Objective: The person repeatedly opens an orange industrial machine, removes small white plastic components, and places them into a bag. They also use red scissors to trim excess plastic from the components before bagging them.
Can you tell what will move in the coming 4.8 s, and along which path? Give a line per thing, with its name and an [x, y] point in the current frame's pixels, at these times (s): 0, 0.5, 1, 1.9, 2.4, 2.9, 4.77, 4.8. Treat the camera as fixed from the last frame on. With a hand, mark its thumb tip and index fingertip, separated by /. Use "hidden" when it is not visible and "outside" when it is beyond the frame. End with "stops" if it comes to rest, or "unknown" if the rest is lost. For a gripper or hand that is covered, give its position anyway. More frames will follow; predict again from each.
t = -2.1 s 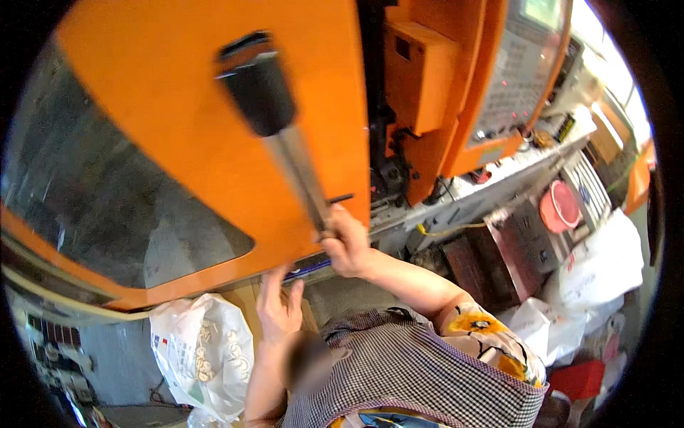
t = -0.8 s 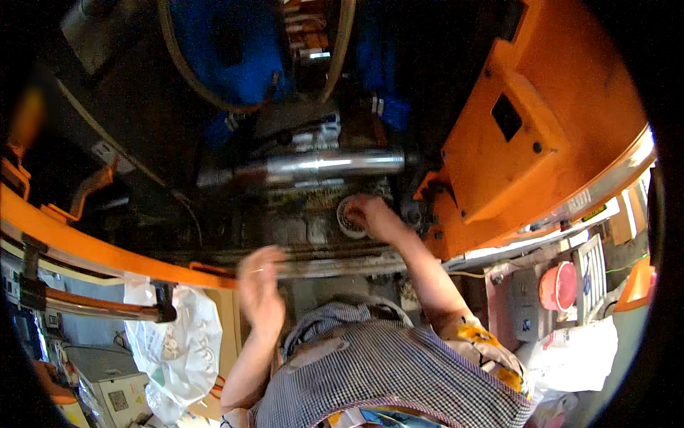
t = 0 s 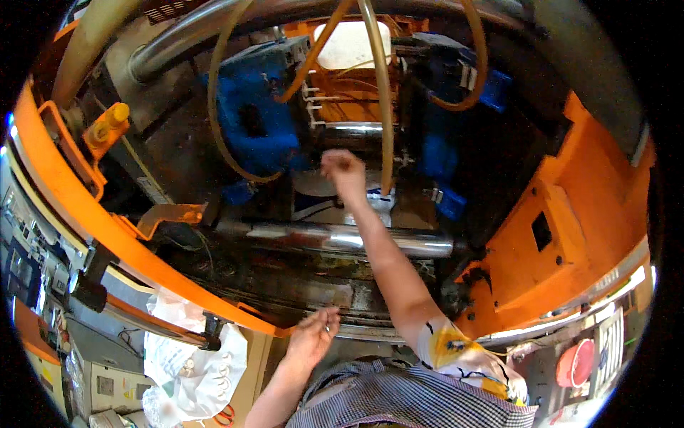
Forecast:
white plastic runner with four discs: [313, 107] [321, 112] [339, 131] outside outside hidden hidden hidden
handful of small metal inserts: [326, 326] [297, 395] hidden hidden outside [319, 339] [311, 299] [310, 299]
left hand: [319, 311]/[330, 308] [290, 381]/[303, 379] [309, 386]/[321, 394] outside [257, 419]/[266, 418] [314, 316]/[322, 331] [305, 284]/[314, 279] [303, 283]/[313, 280]
right hand: [325, 161]/[323, 156] [336, 94]/[332, 97] [358, 118]/[359, 116] outside outside/[248, 422] [329, 333]/[326, 323] [316, 134]/[319, 122] [314, 134]/[316, 122]

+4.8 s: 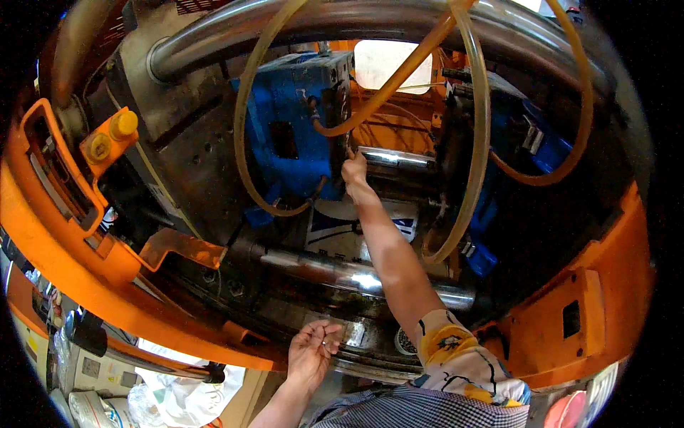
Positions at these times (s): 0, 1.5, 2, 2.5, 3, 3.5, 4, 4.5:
handful of small metal inserts: [323, 342] [324, 328] [322, 337] [319, 341] [320, 330] [324, 325] [317, 314] [314, 300]
left hand: [318, 325]/[329, 323] [315, 301]/[336, 303] [315, 311]/[332, 314] [313, 319]/[328, 320] [314, 313]/[327, 314] [311, 306]/[324, 301] [310, 302]/[320, 290] [297, 282]/[315, 272]
right hand: [348, 161]/[351, 147] [366, 143]/[365, 138] [356, 135]/[358, 125] [357, 136]/[359, 124] [354, 158]/[361, 140] [333, 325]/[329, 316] [323, 291]/[325, 289] [332, 275]/[335, 270]

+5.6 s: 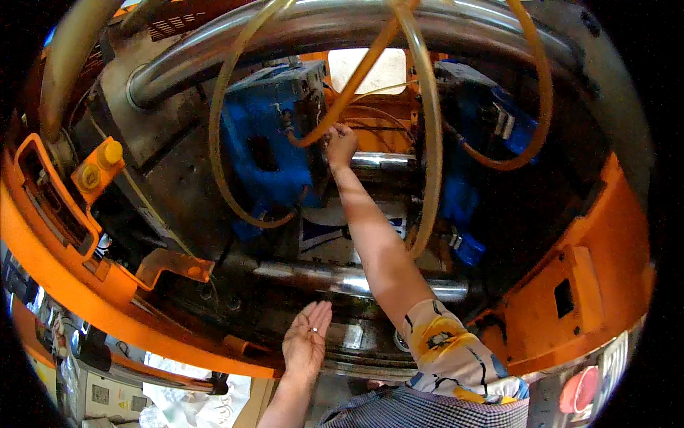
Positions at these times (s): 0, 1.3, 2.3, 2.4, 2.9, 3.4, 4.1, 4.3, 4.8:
handful of small metal inserts: [313, 330] [308, 337] [312, 336] [316, 331] [311, 335] [310, 349] [314, 351] [320, 348] [322, 356]
left hand: [297, 314]/[314, 304] [293, 321]/[310, 313] [303, 319]/[312, 316] [308, 314]/[317, 314] [301, 312]/[322, 310] [301, 325]/[318, 328] [309, 327]/[325, 331] [316, 327]/[331, 330] [319, 333]/[332, 337]
right hand: [330, 126]/[329, 124] [324, 123]/[325, 121] [306, 307]/[305, 297] [319, 322]/[316, 313] [322, 217]/[320, 217] [326, 106]/[327, 100] [317, 119]/[330, 96] [317, 125]/[329, 96] [326, 143]/[328, 118]

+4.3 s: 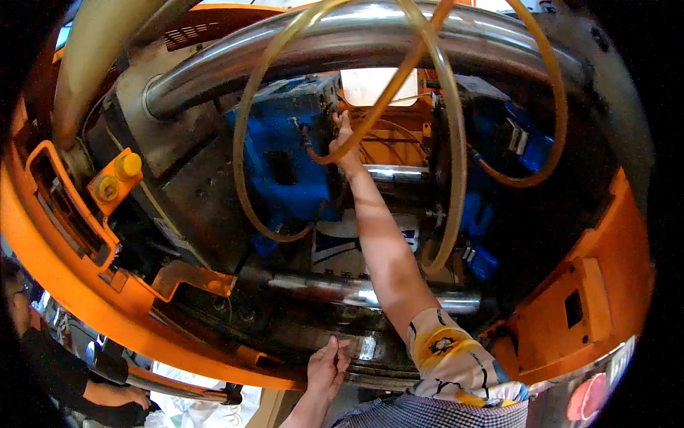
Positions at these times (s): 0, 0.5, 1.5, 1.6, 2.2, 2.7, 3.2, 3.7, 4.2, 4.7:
orange sliding machine door: [123, 326] [123, 326] [123, 326] [123, 326] [123, 326] [123, 326] [105, 241] [246, 307] [385, 343] [346, 352]
handful of small metal inserts: [336, 360] [337, 367] [337, 374] [337, 375] [416, 348] hidden hidden hidden hidden hidden
left hand: [332, 339]/[347, 342] [335, 345]/[347, 348] [332, 354]/[346, 357] [332, 357]/[346, 359] [414, 336]/[418, 338] [353, 422]/[318, 407] [225, 364]/[230, 374] [400, 417]/[391, 415] [532, 405]/[523, 403] [539, 418]/[534, 400]
right hand: [335, 138]/[346, 110] [343, 156]/[345, 131] [350, 178]/[354, 159] [349, 178]/[353, 160] [452, 340]/[444, 330] [444, 381]/[443, 372] outside outside/[412, 424] [428, 424]/[428, 420] outside/[376, 427]

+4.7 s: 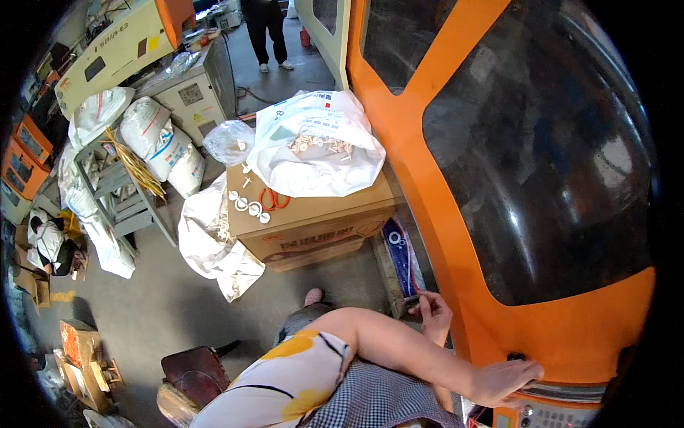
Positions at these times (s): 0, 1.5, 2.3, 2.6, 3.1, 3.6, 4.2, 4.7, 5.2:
orange sliding machine door: [524, 203] [471, 143] stops
white plastic runner with four discs: hidden [270, 177] [252, 186] [265, 187] [274, 172] [277, 196] [273, 173] [257, 177] [267, 178]
left hand: [519, 404]/[535, 381] [261, 185]/[267, 190] [242, 189]/[239, 194] [258, 183]/[263, 192] [259, 185]/[269, 197] [261, 194]/[264, 188] [267, 186]/[269, 194] [240, 189]/[241, 184] [252, 185]/[251, 187]
right hand: [424, 297]/[420, 295] [288, 163]/[288, 154] [331, 158]/[325, 166] [283, 167]/[278, 137] [277, 185]/[271, 173] [277, 201]/[275, 205] [288, 152]/[278, 137] [336, 148]/[330, 158] [277, 170]/[271, 165]

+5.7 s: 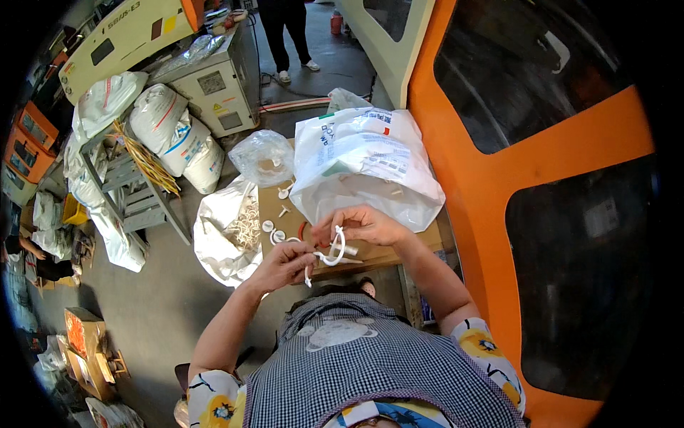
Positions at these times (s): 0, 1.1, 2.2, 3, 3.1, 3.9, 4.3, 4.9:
white plastic runner with four discs: [278, 235] [278, 235] [288, 242] [242, 257] [231, 266] [232, 272] [266, 250] [264, 254]
white plastic runner with four discs: [330, 253] [306, 276] hidden hidden hidden hidden hidden hidden
left hand: [313, 256]/[314, 267] [285, 309]/[286, 295] [290, 240]/[279, 244] [226, 267]/[231, 263] [228, 280]/[234, 276] [221, 296]/[216, 293] [257, 262]/[259, 265] [247, 262]/[242, 259]
right hand: [340, 237]/[328, 230] [323, 255]/[327, 265] [363, 225]/[363, 225] [237, 253]/[242, 242] [226, 258]/[231, 248] [251, 247]/[262, 247] [369, 193]/[368, 194] [271, 253]/[264, 251]

